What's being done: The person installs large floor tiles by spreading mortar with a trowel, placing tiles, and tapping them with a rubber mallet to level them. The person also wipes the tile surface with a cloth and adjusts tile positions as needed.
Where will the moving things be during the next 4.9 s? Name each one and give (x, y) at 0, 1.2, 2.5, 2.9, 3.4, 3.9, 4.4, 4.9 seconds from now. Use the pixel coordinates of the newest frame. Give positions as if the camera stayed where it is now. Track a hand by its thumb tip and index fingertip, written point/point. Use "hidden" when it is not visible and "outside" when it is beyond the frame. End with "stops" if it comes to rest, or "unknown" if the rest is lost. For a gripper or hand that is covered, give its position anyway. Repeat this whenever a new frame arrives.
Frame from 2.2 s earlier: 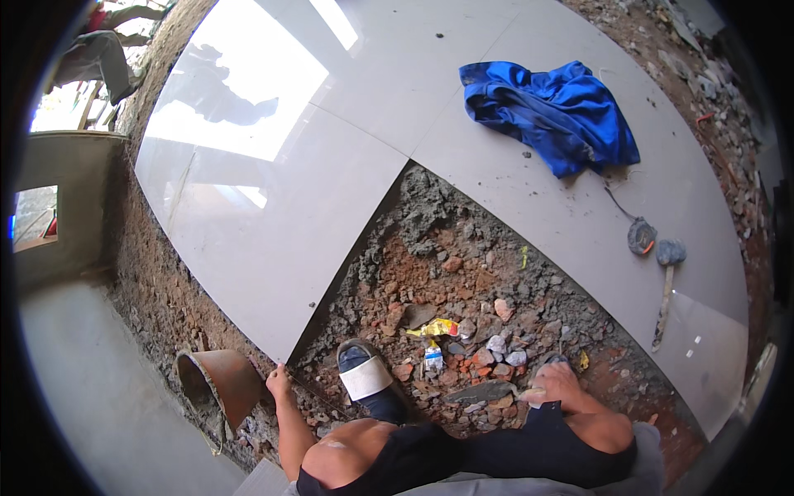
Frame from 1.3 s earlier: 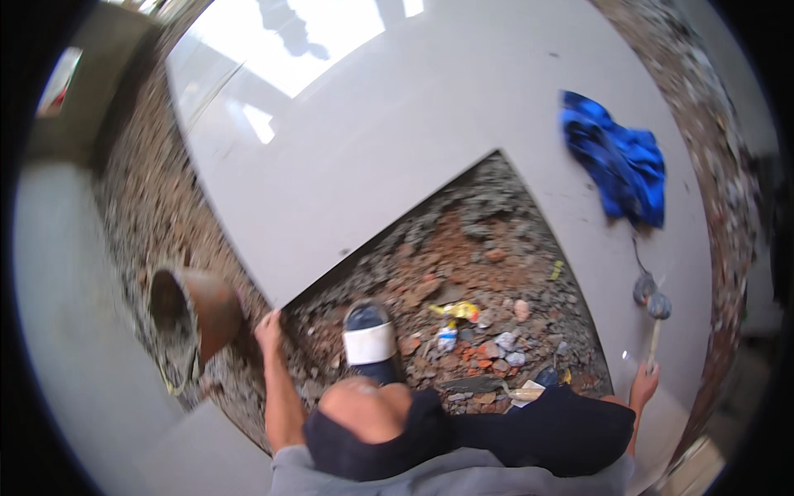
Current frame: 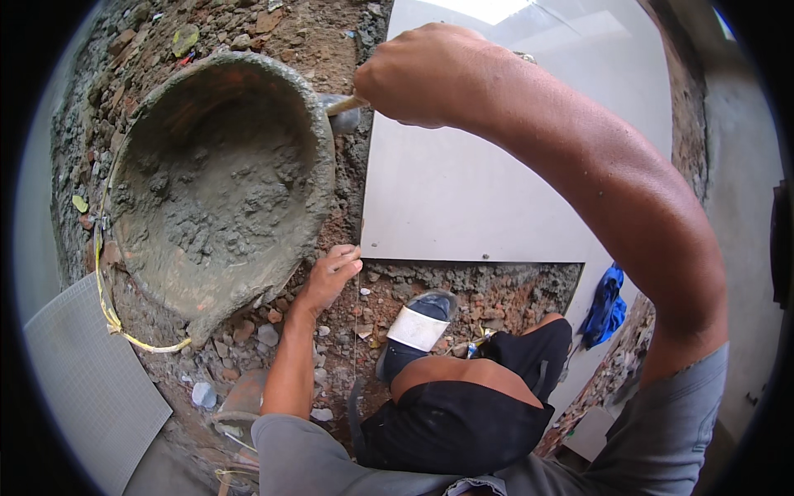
rubber mallet with wooden handle: (344, 108) (517, 385) (505, 387) (502, 383) (506, 384) (510, 384) (527, 318) (504, 302)
left hand: (359, 265)/(358, 251) (308, 217)/(309, 217) (303, 215)/(301, 217) (302, 215)/(299, 227) (313, 139)/(307, 144) (343, 144)/(334, 150) (333, 204)/(327, 198) (345, 227)/(340, 228)
right hand: (397, 95)/(408, 98) (505, 410)/(512, 408) (494, 411)/(501, 408) (495, 410)/(503, 407) (505, 409)/(513, 405) (512, 408)/(520, 405) (540, 353)/(548, 347) (522, 336)/(534, 327)

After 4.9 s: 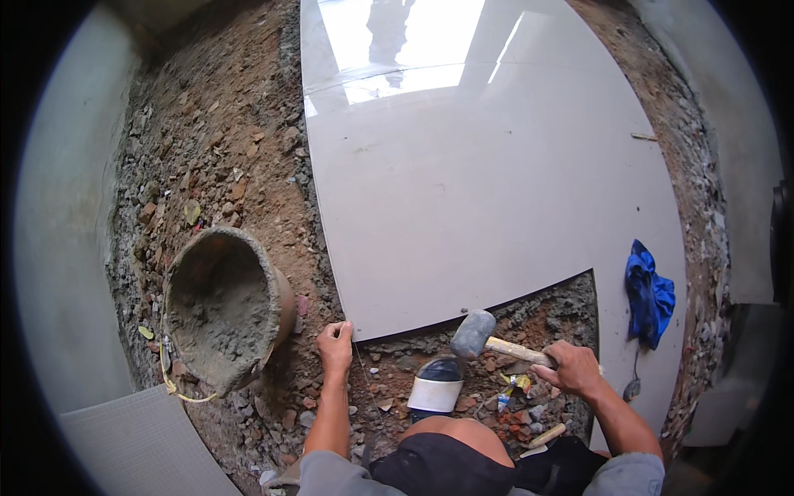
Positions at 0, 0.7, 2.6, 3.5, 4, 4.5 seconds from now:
rubber mallet with wooden handle: (500, 345) (538, 332) (583, 383) (586, 393) (661, 476) outside
left hand: (347, 323)/(347, 325) (366, 329)/(350, 328) (365, 337)/(328, 323) (364, 335)/(330, 321) (384, 483)/(366, 472) outside
right hand: (534, 371)/(547, 357) (573, 352)/(583, 340) (600, 406)/(610, 400) (606, 415)/(615, 408) outside outside

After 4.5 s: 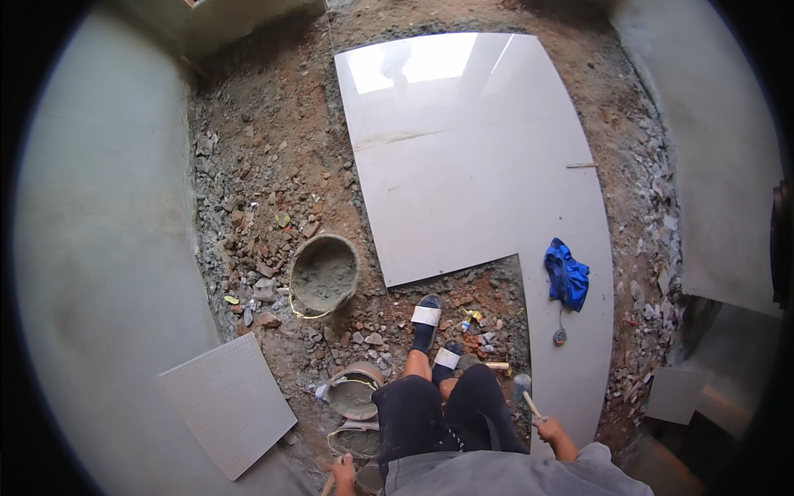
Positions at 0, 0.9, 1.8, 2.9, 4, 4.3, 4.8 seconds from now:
rubber mallet with wooden handle: (528, 399) (518, 392) (379, 296) (236, 229) (359, 88) (363, 52) (358, 44)
left hand: (350, 455)/(347, 457) (308, 447)/(312, 449) (159, 318)/(166, 324) (192, 51)/(190, 58) (328, 63)/(333, 58) stops
right hand: (533, 424)/(538, 430) (516, 418)/(523, 420) (380, 309)/(396, 316) (215, 231)/(212, 248) (353, 95)/(358, 102) (361, 60)/(367, 66) (359, 51)/(364, 56)

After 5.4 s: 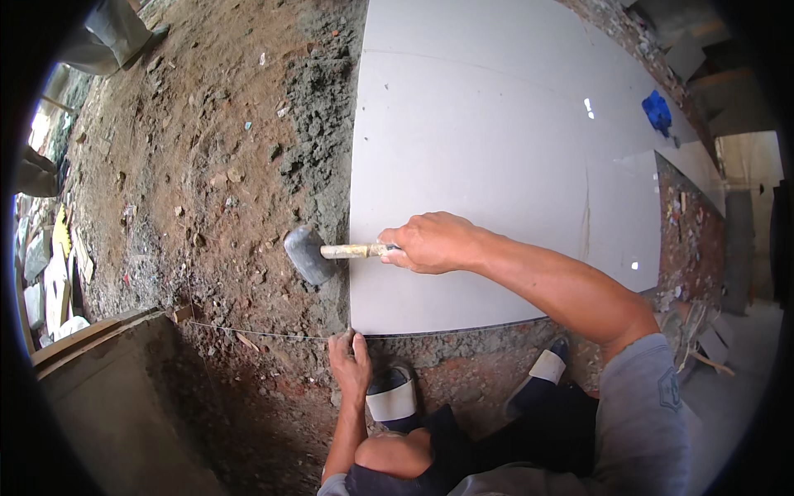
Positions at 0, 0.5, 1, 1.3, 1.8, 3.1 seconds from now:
rubber mallet with wooden handle: (335, 253) (424, 286) (556, 355) (590, 348) (662, 291) (656, 278)
left hand: (358, 337)/(352, 333) (346, 335)/(342, 331) (330, 312)/(313, 318) (313, 303)/(290, 315) (297, 300)/(277, 317) (292, 304)/(278, 312)
right hand: (392, 262)/(401, 253) (487, 306)/(485, 289) (568, 388)/(567, 388) (592, 380)/(588, 383) (647, 308)/(644, 310) (648, 283)/(646, 286)

